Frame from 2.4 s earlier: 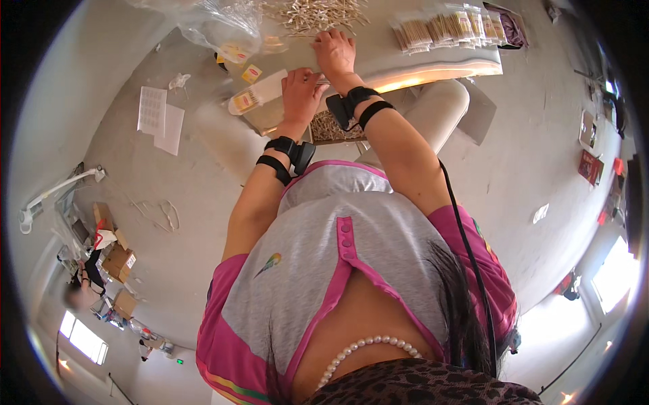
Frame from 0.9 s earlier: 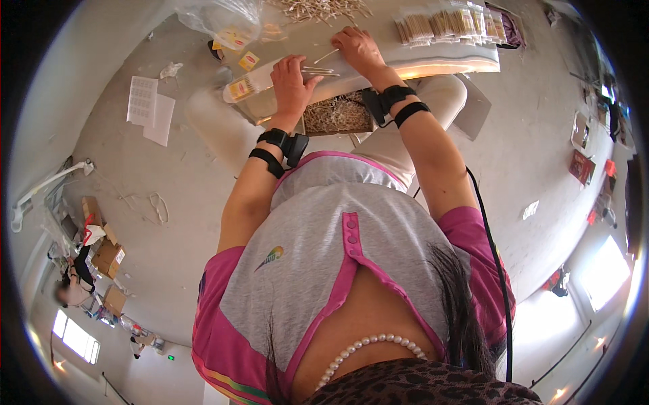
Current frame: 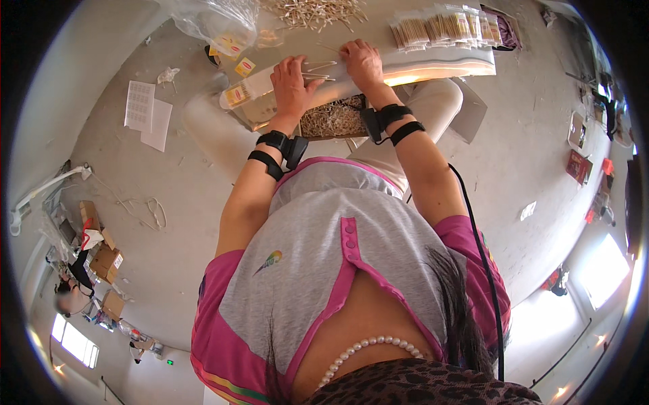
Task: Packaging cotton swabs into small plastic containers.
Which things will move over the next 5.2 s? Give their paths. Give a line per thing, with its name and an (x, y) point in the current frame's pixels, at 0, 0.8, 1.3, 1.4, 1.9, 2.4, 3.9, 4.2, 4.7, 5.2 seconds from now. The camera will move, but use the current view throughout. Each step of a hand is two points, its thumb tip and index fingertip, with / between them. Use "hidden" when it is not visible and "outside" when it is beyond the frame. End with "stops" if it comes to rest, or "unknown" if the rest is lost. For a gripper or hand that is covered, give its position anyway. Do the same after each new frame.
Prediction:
left hand: (323, 80)/(306, 56) (322, 81)/(307, 54) (322, 81)/(308, 52) (322, 82)/(308, 53) (321, 82)/(307, 54) (321, 79)/(308, 47) (321, 81)/(311, 56) (322, 83)/(310, 59) (308, 50)/(300, 40) (304, 48)/(301, 46)
right hand: (341, 54)/(344, 50) (345, 50)/(349, 49) (328, 32)/(324, 27) (330, 34)/(325, 30) (316, 51)/(317, 48) (356, 77)/(365, 73) (342, 53)/(343, 51) (336, 56)/(336, 54) (334, 58)/(329, 55) (332, 64)/(325, 60)

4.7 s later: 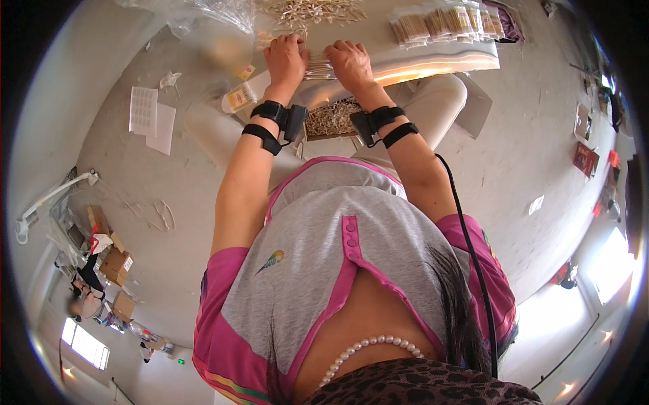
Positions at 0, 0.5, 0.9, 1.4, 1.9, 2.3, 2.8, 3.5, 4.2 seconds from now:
left hand: (307, 50)/(299, 40) (304, 48)/(300, 46) (308, 52)/(307, 50) (285, 36)/(284, 30) (299, 45)/(296, 42) (294, 20)/(300, 16) (301, 26)/(301, 25) (302, 47)/(305, 44) (294, 61)/(295, 56)
right hand: (334, 57)/(329, 54) (332, 63)/(325, 59) (327, 51)/(320, 48) (322, 32)/(317, 28) (327, 43)/(323, 40) (328, 48)/(327, 45) (339, 53)/(340, 49) (333, 55)/(331, 52) (326, 56)/(325, 52)

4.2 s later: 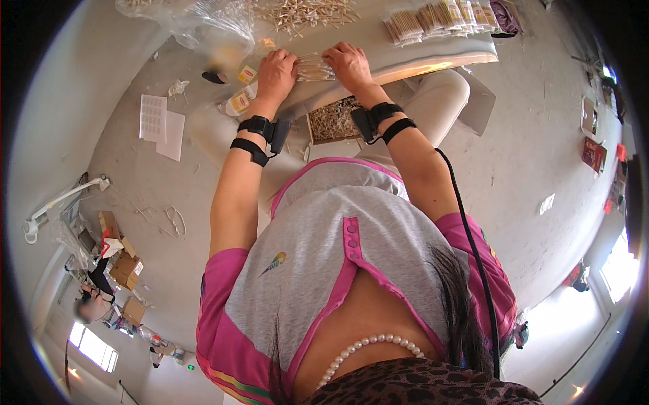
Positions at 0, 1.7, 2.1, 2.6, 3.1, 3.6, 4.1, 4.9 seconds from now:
left hand: (295, 66)/(295, 61) (325, 84)/(311, 54) (323, 77)/(308, 52) (320, 85)/(283, 67) (319, 80)/(286, 61) (328, 96)/(310, 67) (328, 97)/(314, 67) unknown
right hand: (326, 59)/(324, 55) (343, 72)/(343, 65) (342, 79)/(343, 67) (323, 74)/(334, 42) (317, 78)/(324, 47) (329, 81)/(332, 54) (332, 92)/(330, 68) (333, 94)/(330, 79)

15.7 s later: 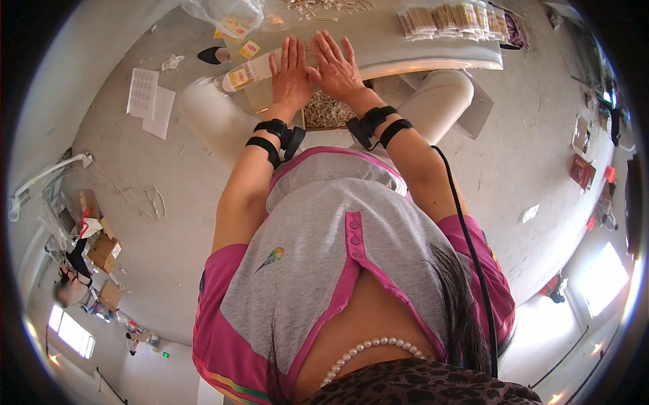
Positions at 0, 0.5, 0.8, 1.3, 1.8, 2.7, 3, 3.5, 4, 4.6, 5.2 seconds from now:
bunch of wooden cotton swabs: (309, 55) (311, 56) (312, 56) (316, 56) (272, 63) (258, 69) stops
left hand: (313, 67)/(299, 40) (316, 68)/(309, 41) (316, 67)/(309, 41) (293, 76)/(282, 49) (257, 95)/(232, 78) (257, 81)/(240, 63) (255, 82)/(239, 64) (253, 82)/(240, 63) (256, 81)/(240, 63) (252, 74)/(228, 65) (230, 71)/(244, 69)

